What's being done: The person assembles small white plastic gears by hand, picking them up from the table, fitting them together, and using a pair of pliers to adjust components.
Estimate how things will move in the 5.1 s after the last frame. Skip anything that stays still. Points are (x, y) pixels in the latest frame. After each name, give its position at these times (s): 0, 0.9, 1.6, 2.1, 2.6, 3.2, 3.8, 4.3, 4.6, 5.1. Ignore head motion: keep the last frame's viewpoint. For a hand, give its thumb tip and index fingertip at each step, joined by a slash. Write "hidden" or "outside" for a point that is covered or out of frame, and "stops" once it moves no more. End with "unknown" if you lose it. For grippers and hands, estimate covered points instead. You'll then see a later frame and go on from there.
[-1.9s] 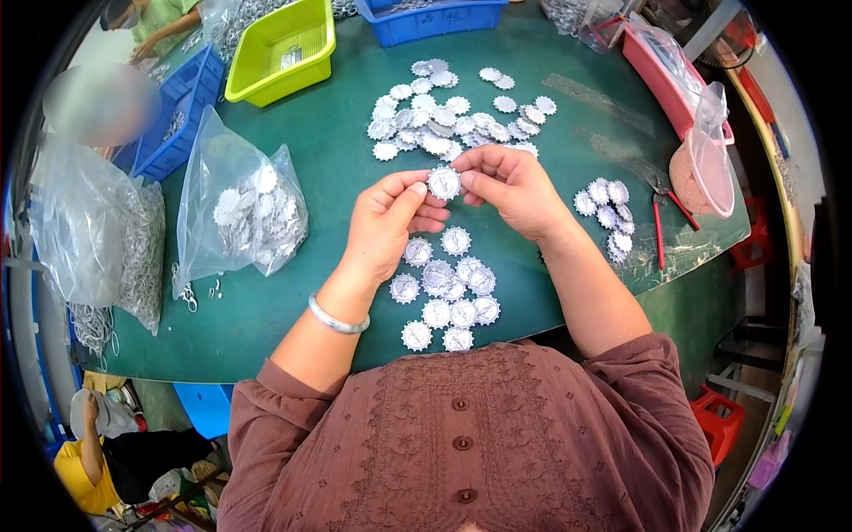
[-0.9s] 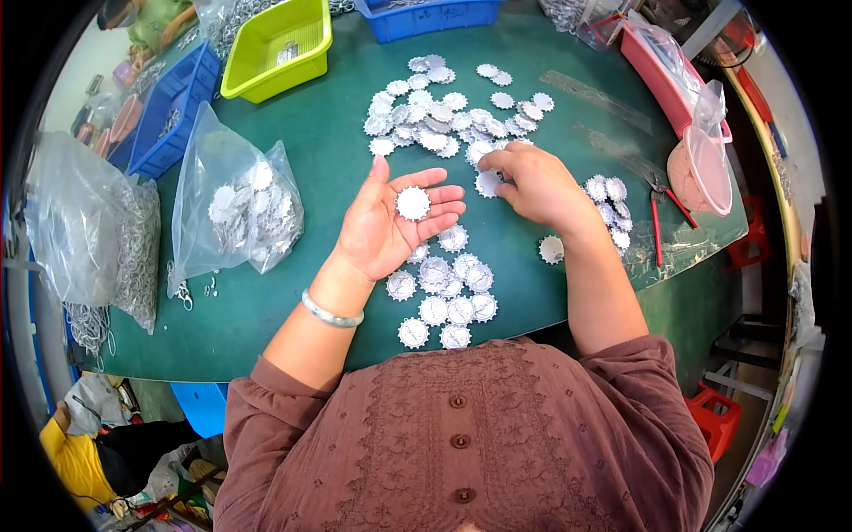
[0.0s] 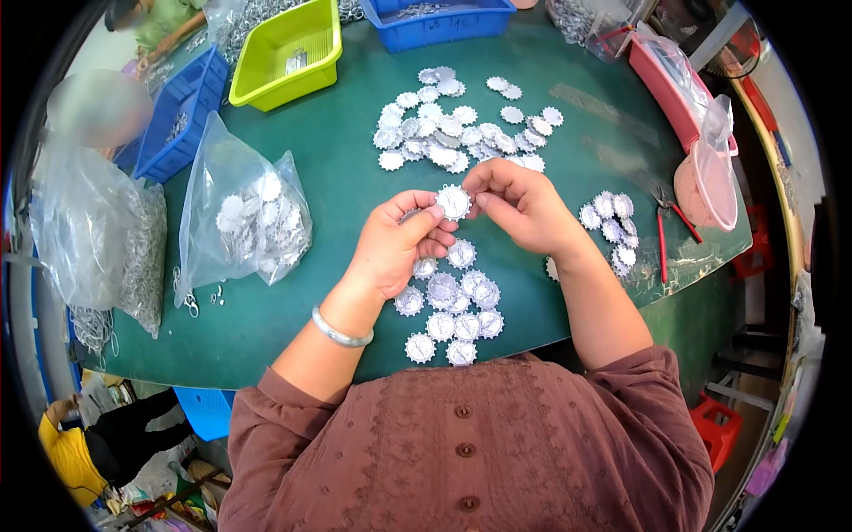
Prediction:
small white gear: (453, 202) (460, 210) (449, 232) (537, 253) (546, 276) (526, 276) (506, 273) (466, 279) (425, 285) (360, 299)
left hand: (437, 207)/(442, 203) (455, 205)/(460, 203) (448, 221)/(446, 213) (526, 248)/(524, 239) (542, 272)/(533, 262) (518, 272)/(508, 258) (501, 265)/(493, 253) (461, 273)/(454, 260) (424, 279)/(418, 264) (360, 291)/(363, 279)
right hand: (482, 199)/(470, 191) (474, 203)/(465, 193) (463, 216)/(453, 209) (546, 242)/(545, 234) (548, 267)/(538, 252) (542, 260)/(523, 253) (546, 267)/(531, 260) (546, 268)/(534, 260) (553, 262)/(540, 254) (564, 251)/(552, 244)

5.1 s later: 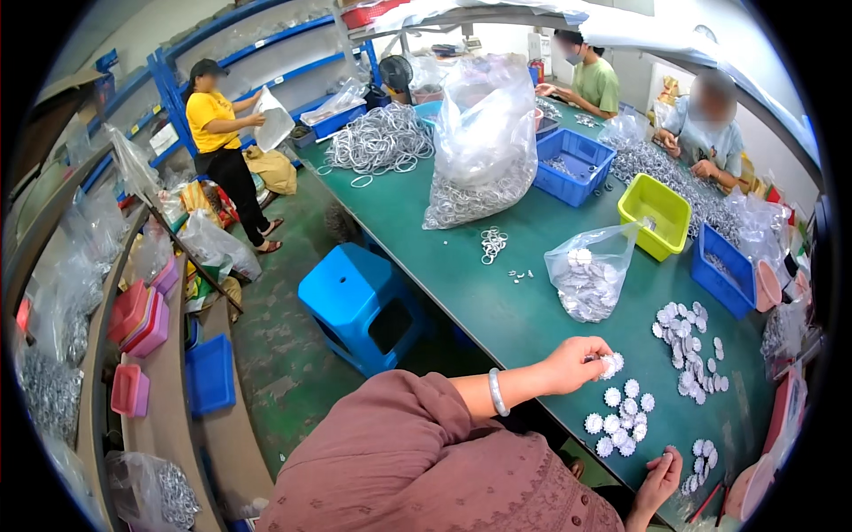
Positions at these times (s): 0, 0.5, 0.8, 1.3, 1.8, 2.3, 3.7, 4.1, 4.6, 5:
small white gear: (607, 367) (592, 366) (592, 373) (601, 382) (595, 386) (596, 386) (663, 361) (662, 360) (662, 362) (639, 366)
left hand: (607, 364)/(608, 362) (589, 363)/(595, 360) (591, 372)/(596, 370) (600, 379)/(602, 377) (593, 382)/(596, 379) (595, 384)/(599, 381) (653, 356)/(662, 355) (649, 347)/(656, 351) (652, 348)/(658, 356) (650, 353)/(656, 362)
right hand: (670, 455)/(667, 448) (669, 460)/(673, 452) (665, 457)/(672, 452) (671, 456)/(689, 451) (671, 447)/(689, 443) (676, 466)/(695, 455) (669, 370)/(670, 363) (668, 369)/(669, 363) (663, 372)/(666, 364) (695, 362)/(701, 353)

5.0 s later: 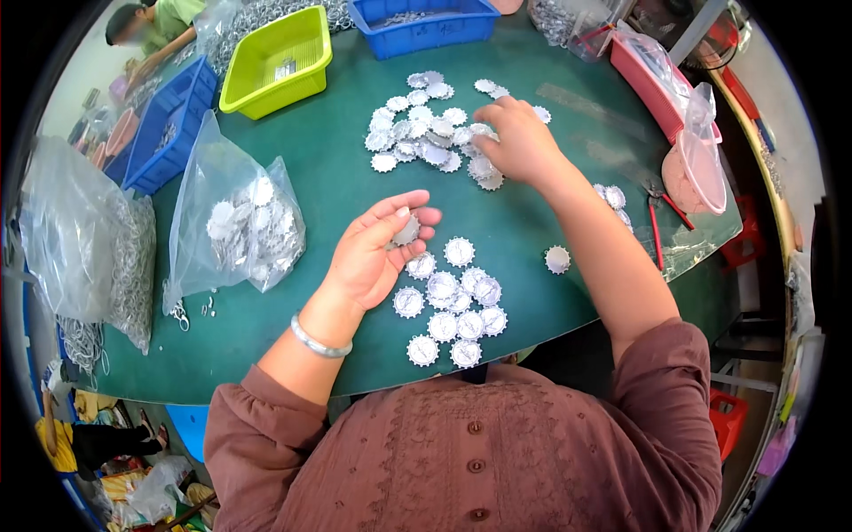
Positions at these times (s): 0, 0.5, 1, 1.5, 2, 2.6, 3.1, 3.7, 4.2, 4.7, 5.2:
small white gear: (406, 230) (395, 244) (394, 242) (393, 241) (388, 237) hidden hidden hidden hidden hidden hidden
small white gear: hidden (468, 141) (422, 195) (427, 191) (398, 213) (392, 237) hidden hidden (397, 236) hidden hidden
small white gear: hidden hidden hidden hidden hidden (483, 169) (442, 227) (427, 199) (430, 197) (404, 231) (398, 241)
left hand: (401, 206)/(422, 199) (403, 208)/(419, 203) (402, 204)/(406, 199) (394, 200)/(412, 198) (378, 193)/(412, 193) (393, 206)/(411, 205) (421, 220)/(424, 226) (407, 209)/(417, 212) (396, 205)/(415, 202) (401, 210)/(419, 203) (409, 221)/(418, 210)
right hand: (478, 135)/(476, 118) (477, 152)/(475, 127) (441, 211)/(425, 175) (443, 202)/(436, 179) (498, 143)/(489, 131) (486, 170)/(494, 162) (440, 200)/(431, 194) (448, 196)/(440, 183) (452, 192)/(440, 179) (487, 151)/(481, 138) (492, 142)/(486, 141)

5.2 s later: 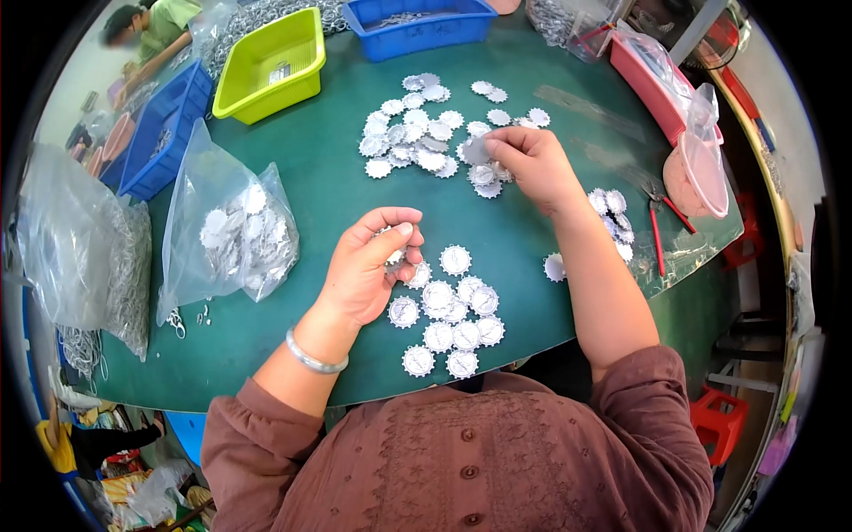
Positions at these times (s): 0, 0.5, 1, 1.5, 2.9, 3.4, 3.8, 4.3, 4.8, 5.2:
small white gear: (393, 250) (395, 247) (380, 233) (388, 240) (393, 249) (391, 245) (389, 241) (396, 240) hidden hidden
small white gear: (478, 152) (425, 210) (417, 214) (420, 211) (423, 206) (420, 207) (420, 202) (417, 205) (392, 243) (394, 250)
small white gear: hidden hidden hidden hidden hidden hidden hidden hidden (481, 173) (457, 178)
left hand: (404, 229)/(414, 217) (395, 210)/(412, 217) (407, 224)/(401, 200) (385, 209)/(405, 200) (410, 222)/(410, 215) (390, 211)/(402, 210) (383, 207)/(401, 205) (386, 207)/(406, 205) (399, 227)/(404, 211) (401, 222)/(409, 210)
right hand: (490, 146)/(484, 146) (441, 203)/(431, 198) (442, 213)/(426, 183) (443, 210)/(431, 181) (440, 199)/(433, 193) (442, 200)/(435, 201) unknown

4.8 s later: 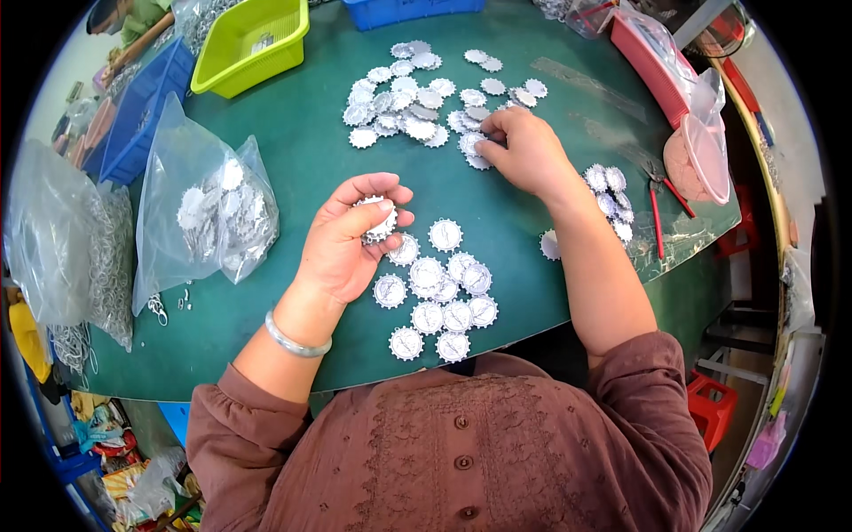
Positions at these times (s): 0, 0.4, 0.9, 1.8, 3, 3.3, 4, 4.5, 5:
small white gear: (474, 144) (448, 147) (406, 177) (386, 197) (371, 215) (355, 209) (355, 232) (115, 213) hidden
small white gear: hidden hidden hidden (478, 155) (402, 174) (400, 175) (588, 179) hidden hidden
left hand: (385, 200)/(390, 182) (386, 194)/(395, 182) (383, 187)/(388, 184) (369, 175)/(394, 178) (387, 189)/(387, 183) (391, 198)/(386, 186) (358, 194)/(370, 181) (141, 197)/(151, 181) (189, 181)/(189, 150)
right hand: (486, 143)/(490, 133) (460, 146)/(456, 133) (431, 172)/(421, 161) (421, 195)/(406, 185) (433, 191)/(428, 180) (431, 190)/(426, 172) (594, 191)/(592, 165) (595, 188)/(601, 165) (596, 182)/(601, 159)

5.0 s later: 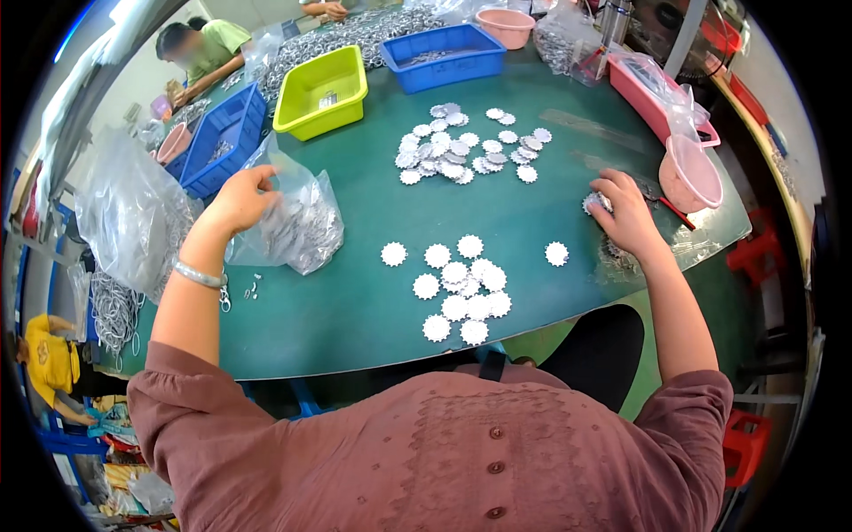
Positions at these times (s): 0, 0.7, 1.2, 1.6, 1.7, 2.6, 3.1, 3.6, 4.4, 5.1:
pile of white gears: (463, 149) (441, 148) (457, 153) (458, 157) (456, 160) (448, 147) (452, 148) (455, 149) (453, 146) (462, 153)
right hand: (593, 205)/(595, 185) (460, 175)/(465, 142) (472, 130)/(481, 117) (431, 126)/(432, 111) (433, 135)/(435, 122) (416, 163)/(405, 146) (411, 165)/(406, 146) (418, 164)/(411, 153) (423, 169)/(416, 162) (424, 178)/(419, 170)

